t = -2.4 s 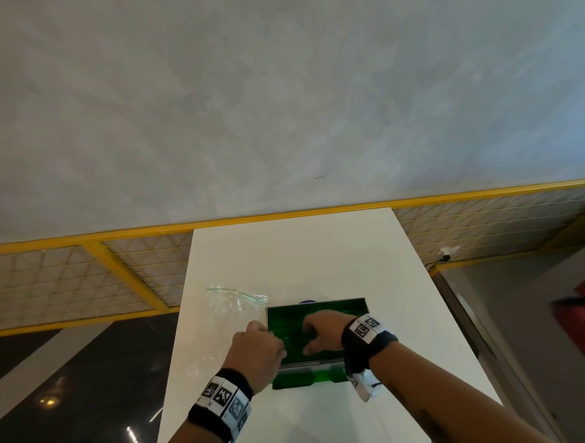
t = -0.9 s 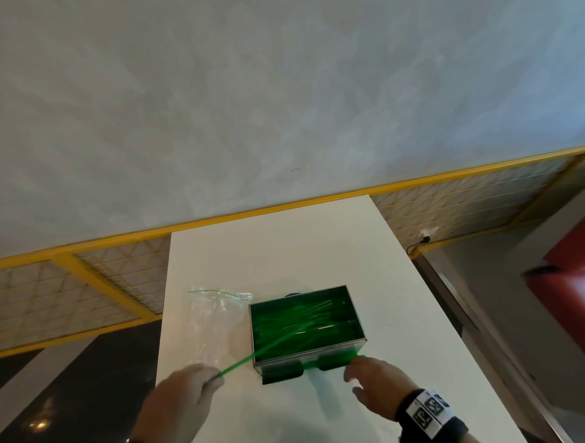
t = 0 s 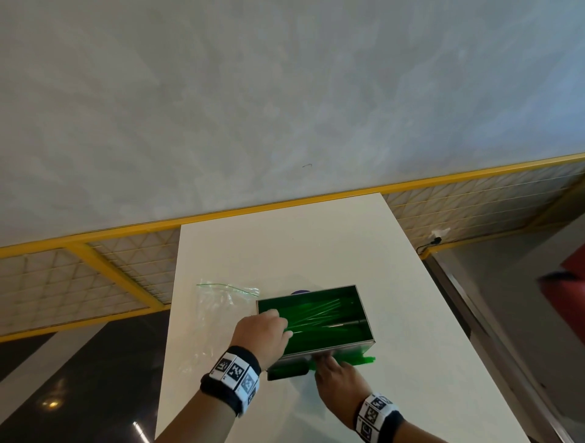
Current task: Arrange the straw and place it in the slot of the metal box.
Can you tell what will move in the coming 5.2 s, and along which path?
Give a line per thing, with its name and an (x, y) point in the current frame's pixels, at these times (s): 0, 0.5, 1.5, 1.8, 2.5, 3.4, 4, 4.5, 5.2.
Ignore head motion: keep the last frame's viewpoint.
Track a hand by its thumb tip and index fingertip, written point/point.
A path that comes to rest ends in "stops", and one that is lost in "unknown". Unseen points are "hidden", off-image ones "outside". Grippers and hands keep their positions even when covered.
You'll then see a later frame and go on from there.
small bunch of green straws: (327, 365) (370, 375) hidden hidden hidden hidden hidden hidden hidden
green straw: hidden hidden (324, 364) (325, 364) (355, 328) hidden hidden hidden hidden
left hand: (291, 326)/(279, 333) (286, 328)/(280, 340) (318, 342)/(296, 351) (328, 349)/(296, 351) (283, 316)/(289, 325) (289, 342)/(291, 338) (310, 340)/(303, 349) (303, 342)/(295, 352) (303, 344)/(296, 352)
right hand: (332, 388)/(336, 391) (382, 377)/(361, 381) (377, 367)/(371, 346) (367, 362)/(368, 356) (425, 333)/(422, 332) (360, 320)/(359, 311) (324, 335)/(330, 341) (324, 353)/(323, 350) (328, 352)/(323, 351)

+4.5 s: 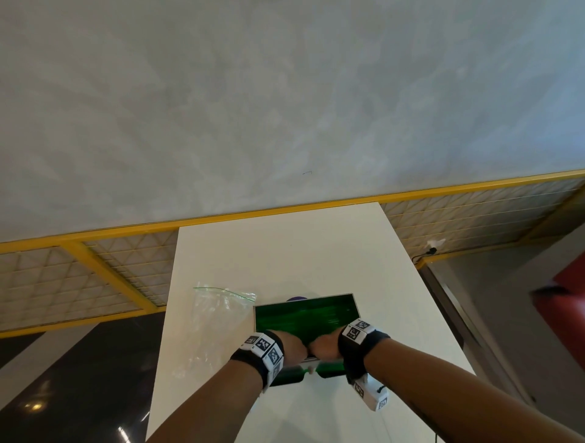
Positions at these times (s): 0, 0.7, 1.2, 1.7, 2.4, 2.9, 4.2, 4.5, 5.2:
green straw: hidden hidden hidden hidden hidden hidden (315, 369) (344, 370) (341, 331)
left hand: (299, 349)/(291, 359) (299, 351)/(291, 359) (300, 352)/(290, 359) (294, 337)/(297, 337) (288, 349)/(301, 320) (289, 342)/(296, 324) (308, 343)/(301, 338) (304, 345)/(299, 337) (286, 318)/(297, 322)
right hand: (319, 361)/(318, 358) (323, 360)/(318, 359) (320, 366)/(315, 356) (315, 354)/(316, 353) (311, 341)/(313, 346) (313, 345)/(316, 349) (359, 372)/(361, 375) (393, 374)/(392, 372) (391, 305)/(396, 303)

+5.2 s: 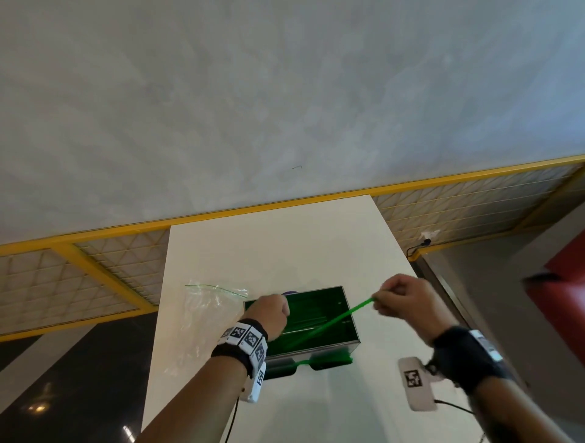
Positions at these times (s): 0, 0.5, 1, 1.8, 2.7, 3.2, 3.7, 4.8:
green straw: hidden (307, 361) (306, 362) (337, 318) hidden hidden hidden hidden
left hand: (276, 313)/(287, 315) (285, 326)/(287, 327) (282, 337)/(285, 333) (274, 324)/(283, 316) (280, 329)/(286, 332) (292, 335)/(281, 347) (308, 332)/(290, 349) (315, 334)/(296, 342)
right hand: (378, 296)/(383, 294) (356, 371)/(360, 367) (347, 363)/(352, 370) (394, 303)/(393, 311) (344, 364)/(349, 369) (354, 356)/(355, 367) (343, 384)/(342, 380) (336, 388)/(331, 360)

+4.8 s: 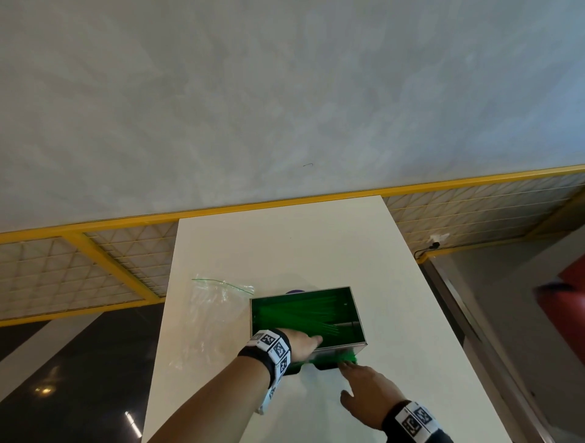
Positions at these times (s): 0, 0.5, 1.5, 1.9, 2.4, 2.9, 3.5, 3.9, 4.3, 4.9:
left hand: (322, 335)/(301, 342) (288, 336)/(285, 342) (285, 330)/(285, 329) (288, 330)/(285, 335) (287, 331)/(285, 334) (286, 329)/(284, 332) (283, 325)/(282, 323) (281, 334)/(282, 332) (283, 330)/(286, 329) (285, 323)/(286, 322)
right hand: (341, 390)/(336, 362) (304, 341)/(314, 347) (298, 337)/(293, 337) (313, 357)/(308, 347) (297, 342)/(300, 344) (319, 360)/(300, 344) (299, 331)/(295, 331) (308, 343)/(315, 345) (314, 341)/(324, 344) (310, 343)/(319, 348)

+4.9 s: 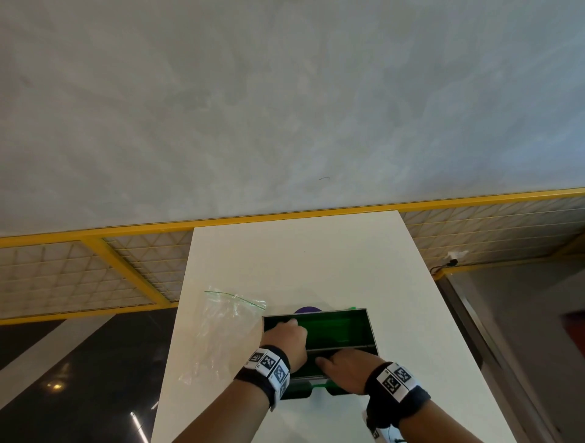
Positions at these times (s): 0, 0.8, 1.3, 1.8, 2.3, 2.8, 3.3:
green straw: (347, 310) (347, 310) (330, 309) (332, 308) hidden hidden hidden
left hand: (298, 344)/(299, 342) (296, 344)/(294, 355) (307, 349)/(305, 360) (276, 321)/(289, 325) (291, 333)/(297, 337) (292, 358)/(293, 361) (298, 361)/(296, 363)
right hand: (323, 367)/(333, 373) (361, 307)/(349, 302) (354, 303)/(356, 306) (374, 309)/(369, 311) (354, 329)/(352, 330) (317, 367)/(328, 376) (310, 361)/(326, 358)

